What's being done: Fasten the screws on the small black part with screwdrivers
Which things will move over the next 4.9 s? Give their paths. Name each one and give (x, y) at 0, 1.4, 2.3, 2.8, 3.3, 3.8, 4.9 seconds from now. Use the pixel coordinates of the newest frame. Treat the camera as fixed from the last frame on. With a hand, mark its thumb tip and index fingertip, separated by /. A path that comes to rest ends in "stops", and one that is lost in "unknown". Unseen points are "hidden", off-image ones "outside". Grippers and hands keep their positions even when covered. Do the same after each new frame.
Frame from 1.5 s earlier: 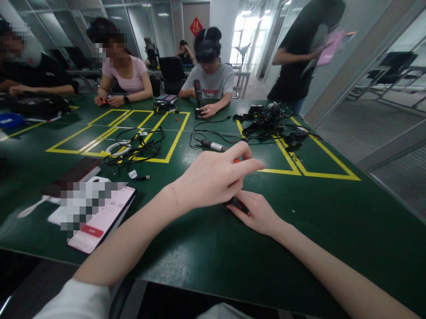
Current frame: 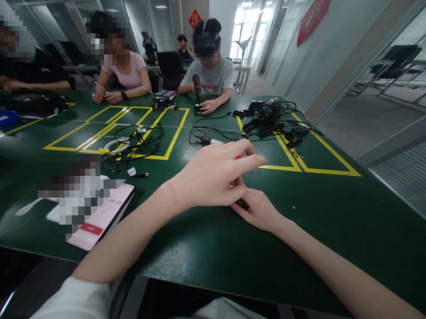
small black part: (240, 203) (235, 201) (240, 203) (235, 199) (236, 199) (232, 199) (232, 198)
left hand: (239, 175)/(259, 166) (240, 169)/(266, 155) (246, 175)/(263, 166) (242, 170)/(261, 161) (248, 172)/(263, 158) (252, 172)/(255, 162) (242, 164)/(240, 165)

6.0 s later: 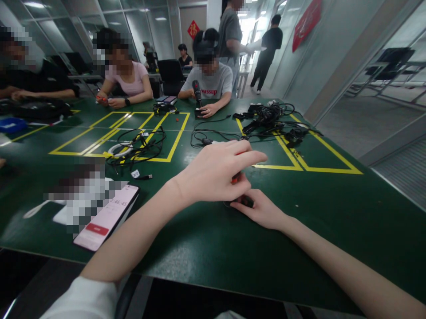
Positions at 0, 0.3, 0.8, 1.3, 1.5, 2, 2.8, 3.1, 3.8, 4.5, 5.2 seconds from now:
orange and black screwdriver: (236, 177) (234, 177) (234, 174) (237, 163) (234, 178) (238, 169) (231, 164) (234, 163) (236, 161) stops
small black part: (239, 201) (237, 201) (236, 199) (236, 200) (240, 202) (235, 199) (235, 198) (234, 198) (234, 191) stops
left hand: (242, 172)/(261, 163) (240, 172)/(262, 160) (240, 170)/(263, 153) (240, 169)/(266, 157) (240, 173)/(265, 160) (253, 175)/(264, 164) (245, 140)/(240, 159) (247, 141)/(239, 155) (251, 149)/(243, 156) (250, 150)/(245, 162) (250, 143)/(243, 159)
right hand: (230, 203)/(227, 199) (230, 203)/(227, 200) (230, 203)/(227, 200) (230, 203)/(226, 199) (229, 204)/(226, 200) (230, 204)/(224, 198) (229, 204)/(223, 194) (229, 204)/(223, 194) (232, 197)/(227, 189) stops

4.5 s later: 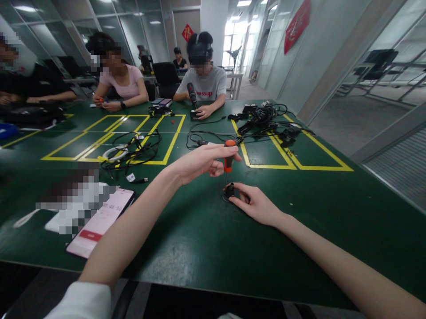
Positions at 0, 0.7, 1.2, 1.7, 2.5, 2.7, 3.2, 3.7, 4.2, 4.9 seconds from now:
left hand: (244, 151)/(240, 162) (243, 144)/(237, 160) (243, 144)/(239, 162) (244, 143)/(242, 161) (235, 137)/(237, 158) (241, 144)/(240, 158) (241, 143)/(240, 157) (238, 141)/(238, 158) (239, 141)/(236, 160) (242, 145)/(240, 152)

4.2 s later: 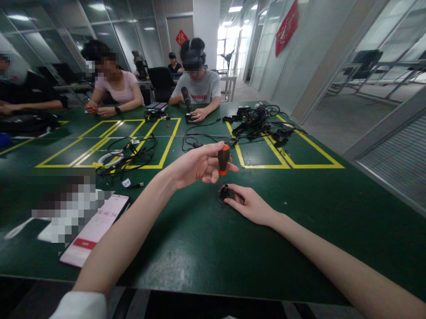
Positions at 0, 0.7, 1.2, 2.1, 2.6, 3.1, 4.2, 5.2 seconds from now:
orange and black screwdriver: (223, 162) (225, 164) (224, 162) (207, 156) hidden hidden (192, 209) (200, 191)
left hand: (230, 144)/(229, 162) (233, 147)/(233, 154) (225, 141)/(228, 156) (207, 131)/(206, 144) (222, 183)/(221, 180) (229, 196)/(230, 183) (221, 188)/(225, 186) (210, 179)/(213, 178)
right hand: (224, 200)/(219, 191) (224, 200)/(220, 191) (224, 200)/(219, 191) (223, 200)/(219, 192) (225, 199)/(222, 196) (232, 184)/(232, 185) (230, 186)/(230, 185) (232, 199)/(227, 190)

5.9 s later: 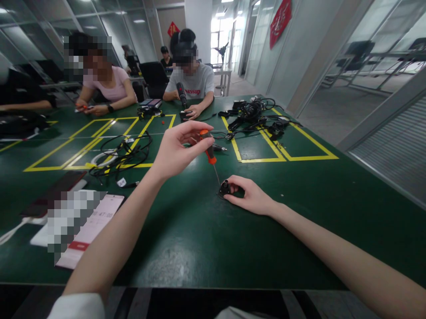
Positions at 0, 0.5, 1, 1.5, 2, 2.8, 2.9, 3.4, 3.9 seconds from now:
orange and black screwdriver: (210, 153) (215, 156) (220, 160) (220, 159) (222, 160) stops
left hand: (214, 140)/(213, 131) (221, 147)/(221, 138) (233, 158)/(230, 155) (232, 149)/(228, 148) (227, 135)/(232, 150) (233, 141)/(231, 147) (235, 144)/(234, 148) (234, 142)/(230, 148) (230, 137)/(227, 152)

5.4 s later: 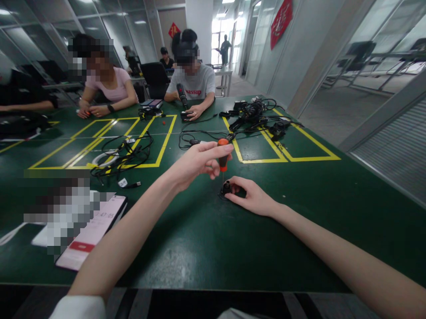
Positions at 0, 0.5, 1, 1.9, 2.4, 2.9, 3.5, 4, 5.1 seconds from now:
orange and black screwdriver: (223, 159) (226, 155) (227, 160) (225, 166) (230, 164) (228, 164) (228, 164) (228, 164) (229, 167)
left hand: (237, 149)/(231, 158) (235, 167)/(234, 127) (229, 162)/(247, 133) (228, 171)/(253, 139) (231, 171)/(255, 135) (230, 172)/(248, 130) (229, 169)/(251, 131) (230, 173)/(251, 133) (230, 173)/(254, 144)

